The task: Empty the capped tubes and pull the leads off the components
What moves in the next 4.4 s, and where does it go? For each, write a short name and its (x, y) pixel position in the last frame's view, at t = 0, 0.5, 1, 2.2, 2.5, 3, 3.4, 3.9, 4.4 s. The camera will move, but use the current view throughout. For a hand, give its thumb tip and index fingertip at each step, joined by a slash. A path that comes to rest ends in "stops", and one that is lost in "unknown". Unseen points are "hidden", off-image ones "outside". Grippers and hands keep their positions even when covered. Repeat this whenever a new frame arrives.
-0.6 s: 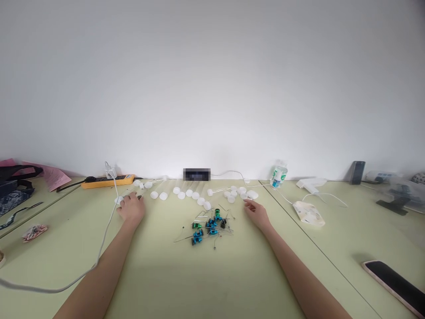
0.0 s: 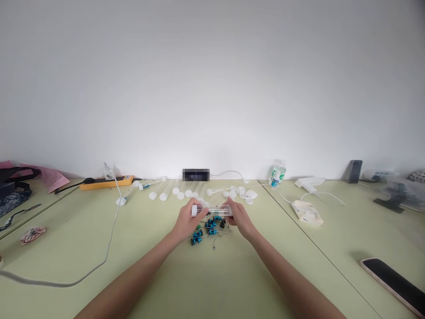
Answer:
clear tube with white end cap: (211, 211) (206, 212) (203, 214) (172, 186) stops
clear tube with white end cap: (129, 193) (129, 193) (129, 193) (129, 193) (129, 193) (127, 187) (203, 199) (207, 212) (205, 214)
white tube cap: (228, 211) (222, 211) (216, 219) (250, 203) (247, 202) (246, 202) stops
white tube cap: (135, 184) (135, 184) (135, 184) (135, 184) (154, 187) (189, 192) (222, 196) (224, 209) (220, 219)
black component with wire leads: (200, 210) (195, 213) (197, 213) (203, 229) stops
blue component with wire leads: hidden hidden hidden hidden hidden hidden (195, 206) (194, 216) (196, 214)
left hand: (206, 209)/(202, 210) (195, 206)/(190, 214) (195, 203)/(188, 211) (168, 196)/(166, 188) (152, 194)/(149, 187) (131, 192)/(125, 188) (196, 208)/(195, 199) (192, 205)/(195, 218) (193, 205)/(191, 218)
right hand: (229, 199)/(221, 210) (219, 209)/(217, 207) (212, 223)/(205, 217) (244, 201)/(246, 204) (244, 205)/(243, 203) (245, 204)/(243, 203) (234, 196)/(227, 194) (223, 203)/(219, 205) (217, 224)/(210, 218)

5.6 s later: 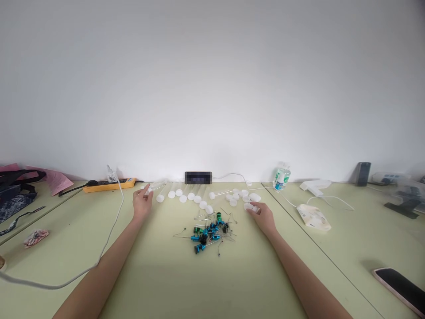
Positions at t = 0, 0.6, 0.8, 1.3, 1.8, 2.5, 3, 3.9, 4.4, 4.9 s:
clear tube with white end cap: (156, 185) (156, 185) (154, 185) (147, 179) (202, 206) (208, 221) (200, 219) (194, 222) (166, 202) hidden
white tube cap: hidden hidden hidden (155, 172) (218, 199) (225, 217) (222, 215) (222, 231) hidden hidden
blue component with wire leads: (148, 188) (148, 188) (147, 187) (144, 183) (194, 210) (195, 224) (185, 222) (209, 228) (212, 230) hidden
left hand: (152, 192)/(150, 187) (146, 188)/(145, 187) (148, 187)/(145, 185) (142, 183)/(141, 187) (189, 211)/(192, 209) (192, 213)/(193, 224) (187, 220)/(182, 227) (185, 211)/(184, 216) (171, 205)/(168, 200) (159, 203)/(151, 193)
right hand: (250, 209)/(251, 204) (246, 212)/(245, 206) (245, 213)/(243, 208) (247, 209)/(245, 208) (231, 203)/(222, 200) (218, 215)/(219, 219) (217, 222)/(215, 213) (219, 230)/(217, 234) (232, 218)/(231, 221) (235, 211)/(240, 198)

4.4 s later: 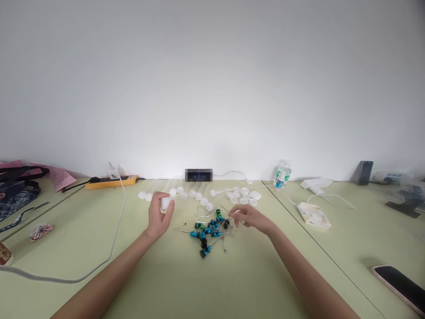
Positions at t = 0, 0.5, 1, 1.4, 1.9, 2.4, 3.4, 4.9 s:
left hand: (172, 202)/(169, 196) (160, 199)/(153, 190) (171, 199)/(161, 183) (176, 190)/(173, 179) (221, 202)/(228, 192) (205, 193)/(209, 189) (218, 261)/(220, 230) (186, 216)/(188, 212)
right hand: (233, 214)/(231, 217) (235, 209)/(240, 195) (232, 198)/(235, 190) (238, 189)/(239, 184) (226, 190)/(224, 187) (229, 189)/(226, 189) (241, 215)/(235, 212) (204, 211)/(205, 209)

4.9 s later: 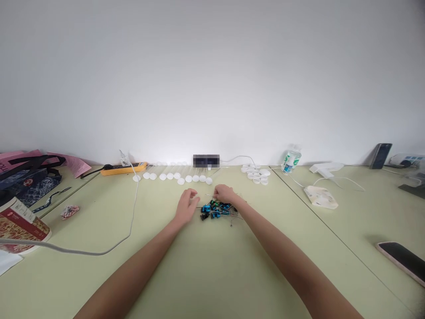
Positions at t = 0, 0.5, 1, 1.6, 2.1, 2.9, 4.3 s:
blue component with wire leads: hidden hidden (198, 204) (213, 218) (214, 225) (221, 233) (224, 226)
small silver metal rod: hidden hidden (248, 200) (227, 222) (225, 226) (231, 227) (231, 224)
left hand: (198, 198)/(199, 195) (200, 210)/(201, 207) (196, 198)/(193, 201) (216, 202)/(218, 212) (218, 206)/(221, 220) (228, 217)/(226, 229) (225, 215)/(225, 218)
right hand: (213, 195)/(214, 193) (231, 191)/(227, 187) (252, 200)/(250, 203) (231, 227)/(228, 228) (229, 228)/(226, 230) (234, 225)/(233, 230) (234, 224)/(234, 235)

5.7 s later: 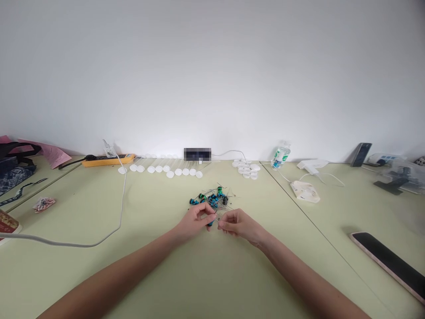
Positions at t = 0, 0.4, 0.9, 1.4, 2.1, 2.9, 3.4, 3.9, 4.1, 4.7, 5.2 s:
blue component with wire leads: (210, 223) hidden hidden hidden hidden (203, 218) (188, 202) (187, 203) stops
blue component with wire leads: hidden hidden hidden hidden hidden hidden hidden (195, 202) (195, 202) (193, 196) (208, 206)
small silver metal rod: (218, 222) (219, 229) (219, 229) (220, 230) (218, 229) (217, 228) (204, 246) (209, 223) (210, 223) (208, 222) (215, 212)
left hand: (217, 215)/(214, 218) (219, 223)/(217, 224) (220, 225)/(220, 228) (219, 226)/(219, 227) (217, 223)/(217, 225) (214, 214)/(215, 217) (199, 198)/(198, 202) (185, 193)/(185, 191) (194, 197)/(195, 199) (193, 191)/(193, 199) (207, 197)/(207, 207)
right hand: (220, 225)/(221, 231) (219, 233)/(231, 234) (220, 237)/(222, 237) (221, 237)/(219, 239) (218, 233)/(216, 234) (213, 224)/(210, 222) (203, 238)/(204, 251) (210, 220)/(209, 231) (211, 220)/(211, 228) (212, 222)/(208, 228) (218, 213)/(216, 219)

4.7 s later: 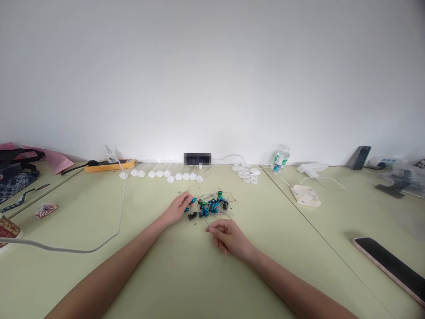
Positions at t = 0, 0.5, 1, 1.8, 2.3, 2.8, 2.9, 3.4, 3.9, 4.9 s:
blue component with wire leads: (193, 201) (208, 211) (209, 211) (206, 217) (208, 221) (208, 221) (208, 220) (207, 220) (206, 219) (190, 211)
small silver metal rod: (208, 228) (215, 217) (215, 218) (217, 221) (215, 228) (217, 231) (217, 229) (217, 231) (215, 227) hidden
left hand: (193, 196)/(193, 204) (207, 202)/(207, 212) (208, 206)/(204, 218) (212, 213)/(209, 218) (215, 219)/(215, 222) (215, 219)/(215, 223) (216, 220)/(216, 223) (215, 218)/(215, 222) (214, 217)/(216, 219) (197, 215)/(195, 212)
right hand: (212, 227)/(208, 233) (218, 218)/(216, 224) (218, 219)/(217, 224) (218, 224)/(217, 231) (214, 233)/(218, 233) (214, 232)/(218, 232) (214, 233)/(213, 233) (215, 232)/(219, 234) (215, 228)/(214, 226) (216, 223)/(217, 230)

